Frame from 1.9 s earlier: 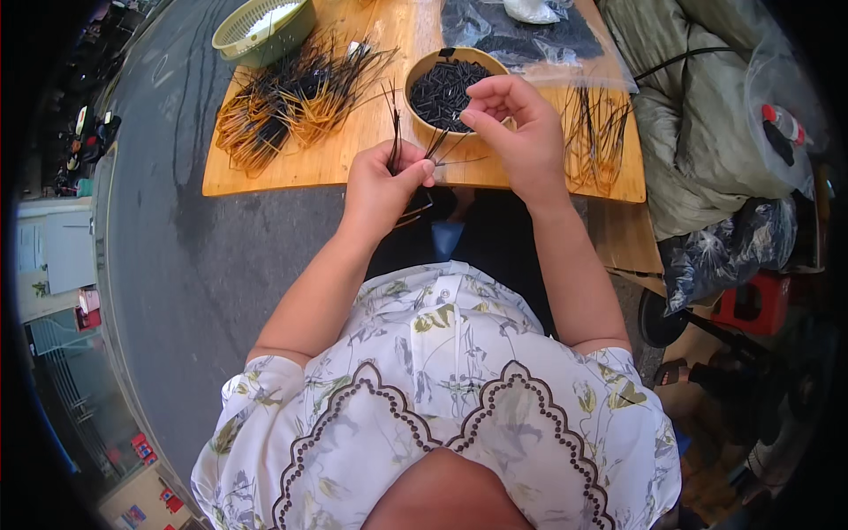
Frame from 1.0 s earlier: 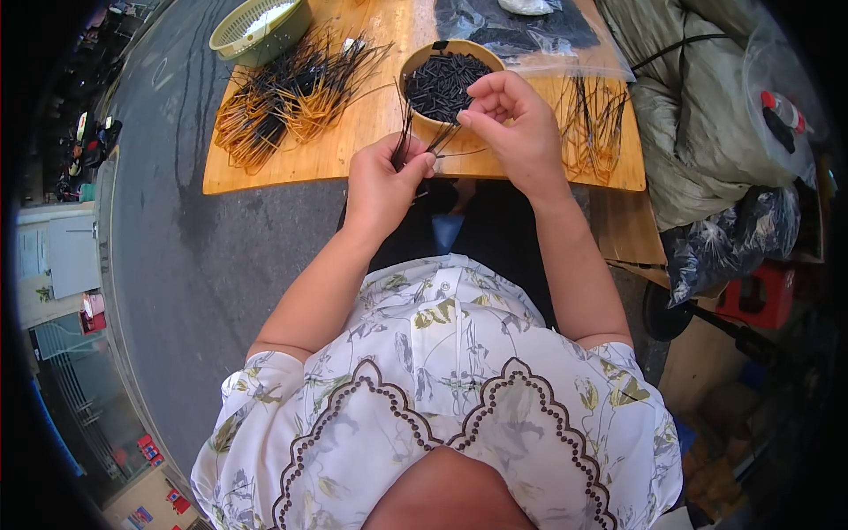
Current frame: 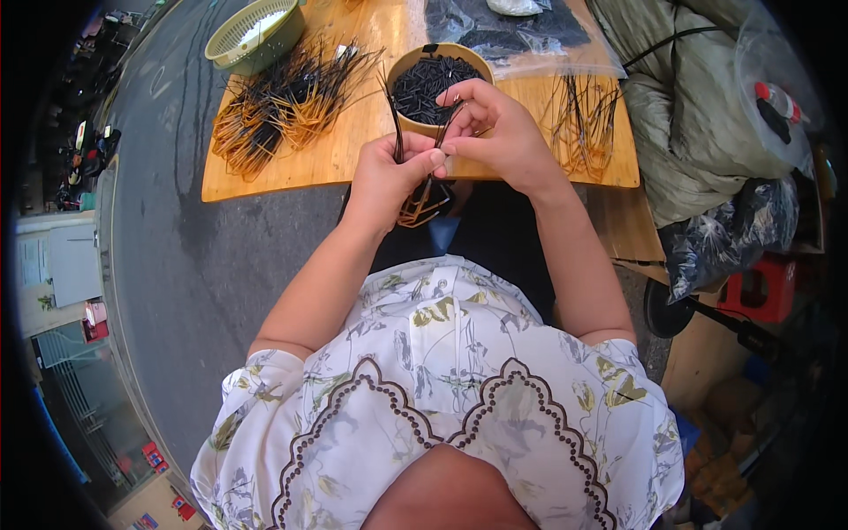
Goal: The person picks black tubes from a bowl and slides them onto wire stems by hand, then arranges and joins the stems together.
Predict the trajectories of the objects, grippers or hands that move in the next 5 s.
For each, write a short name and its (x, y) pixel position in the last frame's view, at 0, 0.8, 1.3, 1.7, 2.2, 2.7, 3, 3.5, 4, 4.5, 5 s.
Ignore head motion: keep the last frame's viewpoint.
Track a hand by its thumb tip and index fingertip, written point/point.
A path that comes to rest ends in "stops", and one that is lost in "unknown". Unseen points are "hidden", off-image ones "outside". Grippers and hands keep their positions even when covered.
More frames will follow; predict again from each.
bundle of black and orange wire stems: (412, 166) (378, 166) (382, 166) (385, 161) (389, 162) (393, 162) (401, 162) (380, 168) (374, 173) (388, 165) (397, 165)
left hand: (442, 154)/(437, 150) (406, 153)/(402, 150) (411, 156)/(405, 152) (412, 153)/(408, 153) (414, 153)/(412, 151) (415, 155)/(413, 154) (425, 157)/(421, 155) (405, 153)/(402, 152) (401, 163)/(397, 160) (415, 157)/(411, 156) (423, 158)/(421, 156)
right hand: (449, 147)/(444, 107) (426, 94)/(430, 85) (445, 93)/(444, 88) (456, 104)/(453, 78) (459, 104)/(457, 81) (462, 117)/(454, 86) (448, 134)/(440, 95) (445, 93)/(446, 77) (439, 98)/(440, 95) (450, 102)/(451, 92) (463, 104)/(465, 97)

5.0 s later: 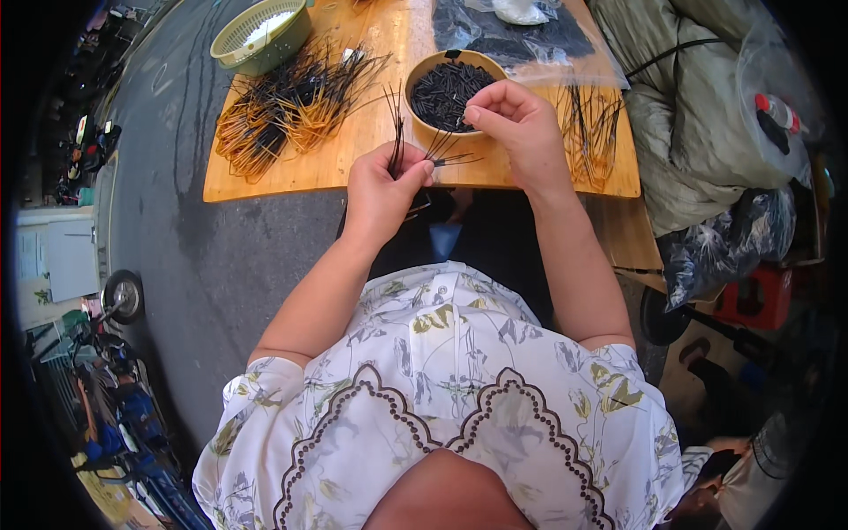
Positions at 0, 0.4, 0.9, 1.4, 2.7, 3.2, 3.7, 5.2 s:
bundle of black and orange wire stems: (403, 171) (406, 172) (404, 173) (409, 174) (399, 180) (390, 184) (394, 183) (409, 177)
right hand: (471, 112)/(473, 105) (474, 116)/(475, 107) (479, 128)/(480, 119) (482, 143)/(484, 141) (466, 99)/(469, 93) (452, 88)/(447, 89) (461, 91)/(454, 84) (468, 135)/(476, 135)

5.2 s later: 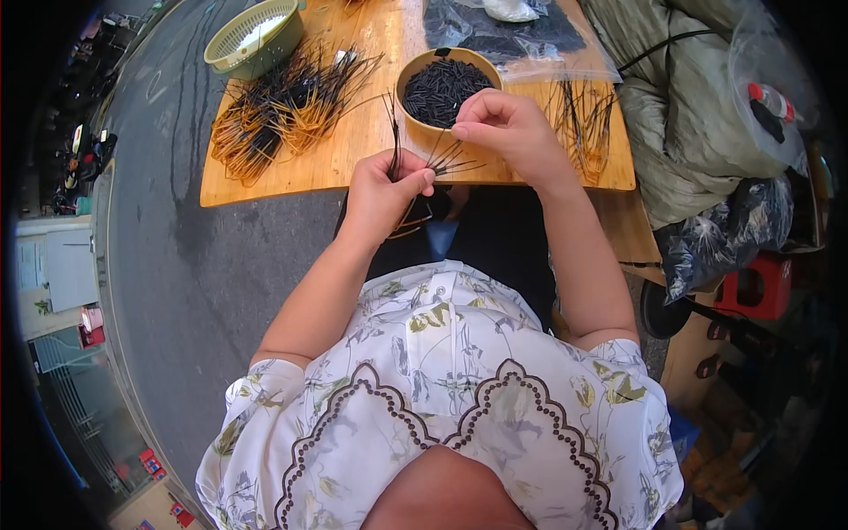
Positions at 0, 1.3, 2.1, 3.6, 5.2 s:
bundle of black and orange wire stems: (403, 176) (389, 188) (396, 186) (403, 157) (432, 138)
left hand: (431, 175)/(427, 172) (416, 179)/(411, 177) (424, 179)/(419, 177) (430, 143)/(429, 138) (450, 110)/(465, 119)
right hand: (460, 132)/(468, 132) (421, 103)/(431, 98) (461, 91)/(459, 80) (513, 104)/(502, 80) (458, 162)/(453, 148)

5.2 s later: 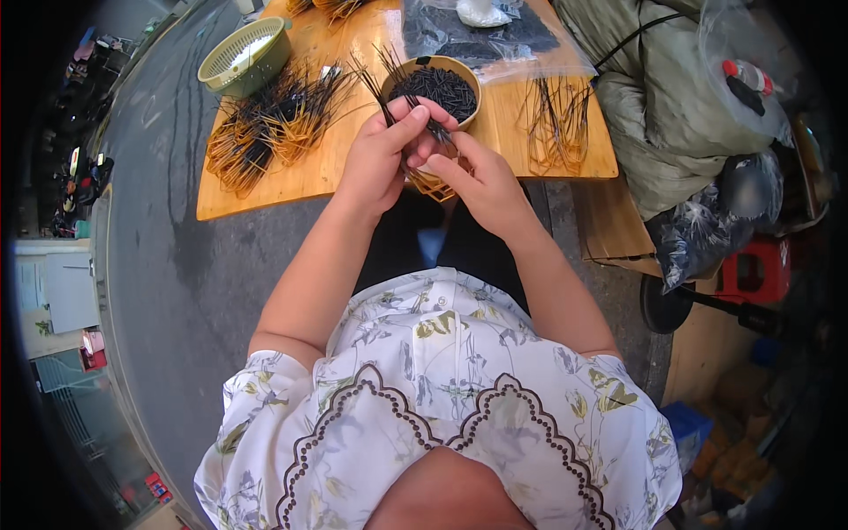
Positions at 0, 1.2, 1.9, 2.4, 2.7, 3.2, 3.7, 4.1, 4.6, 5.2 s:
bundle of black and orange wire stems: (411, 139) (416, 140) (418, 159) (407, 171) (403, 174) stops
left hand: (424, 111)/(440, 119) (420, 132)/(438, 124) (420, 165)/(426, 163) (424, 178)/(417, 172) (419, 180)/(413, 177) (424, 184)/(416, 175) (428, 183)/(420, 174) unknown
right hand: (437, 161)/(433, 149) (437, 143)/(429, 138) (440, 145)/(441, 149) (431, 163)/(437, 158) (445, 160)/(446, 157) (458, 152)/(461, 158) (467, 153)/(468, 157) (464, 154)/(465, 162) (461, 158)/(462, 167) (465, 157)/(457, 156)

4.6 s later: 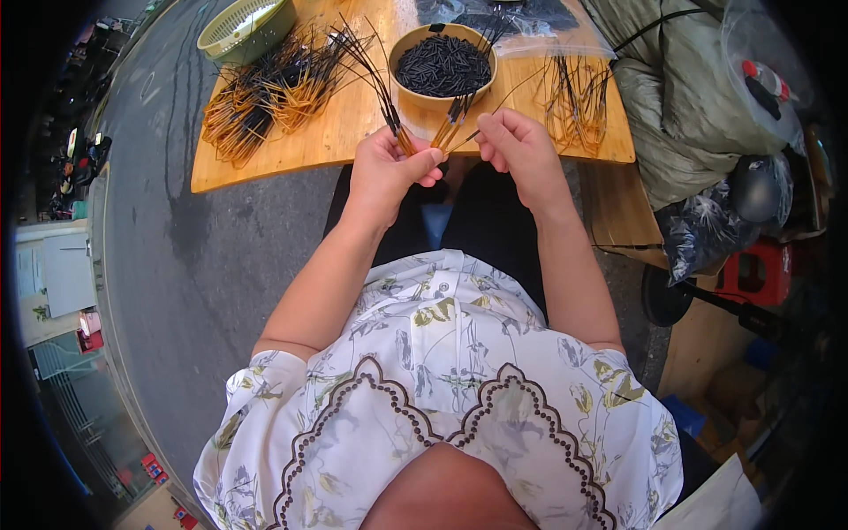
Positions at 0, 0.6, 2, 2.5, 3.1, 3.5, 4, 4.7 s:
right hand: (478, 128)/(478, 137) (482, 127)/(474, 125) (484, 117)/(480, 114) (478, 120)/(477, 117) (481, 123)/(480, 122) (482, 127)/(486, 132) (479, 130)/(479, 128) (479, 117)/(475, 113)

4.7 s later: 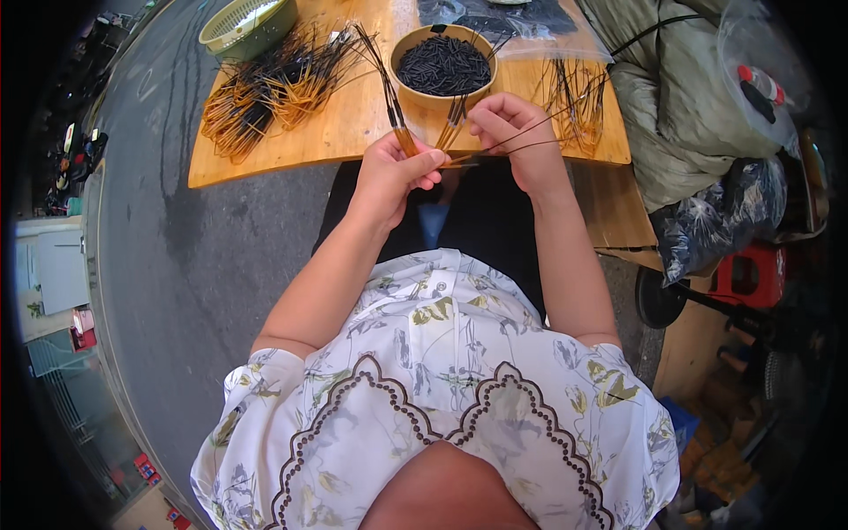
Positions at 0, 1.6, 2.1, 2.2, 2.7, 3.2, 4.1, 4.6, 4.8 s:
right hand: (479, 117)/(475, 113) (485, 125)/(488, 124) (486, 132)/(486, 130) (483, 131)/(484, 130) (479, 129)/(484, 135) (476, 134)/(479, 135) (466, 128)/(464, 122) (464, 130)/(466, 127) (470, 121)/(471, 121)

